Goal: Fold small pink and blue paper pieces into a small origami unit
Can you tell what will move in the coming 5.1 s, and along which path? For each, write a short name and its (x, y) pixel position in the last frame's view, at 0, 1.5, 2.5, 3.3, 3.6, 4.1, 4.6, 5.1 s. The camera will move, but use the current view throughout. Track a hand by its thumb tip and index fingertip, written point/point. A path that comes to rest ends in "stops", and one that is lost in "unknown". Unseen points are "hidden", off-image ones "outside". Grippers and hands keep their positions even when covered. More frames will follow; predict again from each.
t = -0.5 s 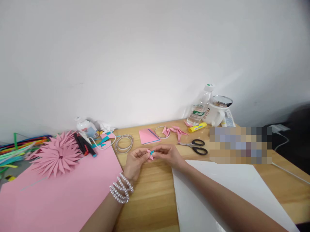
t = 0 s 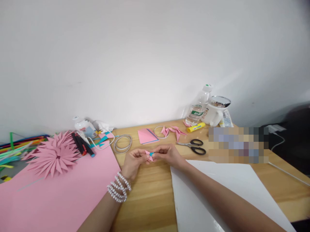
left hand: (152, 157)/(149, 154) (150, 152)/(147, 152) (151, 153)/(151, 155) (151, 154)/(151, 155) (149, 153)/(148, 151) (147, 153)/(150, 153) (149, 152)/(149, 149) (150, 151)/(150, 148)

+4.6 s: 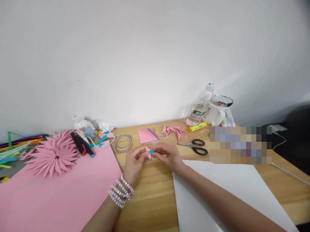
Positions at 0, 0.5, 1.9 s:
left hand: (150, 152)/(150, 150) (151, 152)/(151, 149) (156, 161)/(152, 155)
right hand: (153, 154)/(151, 151) (153, 154)/(151, 154) (153, 152)/(154, 158)

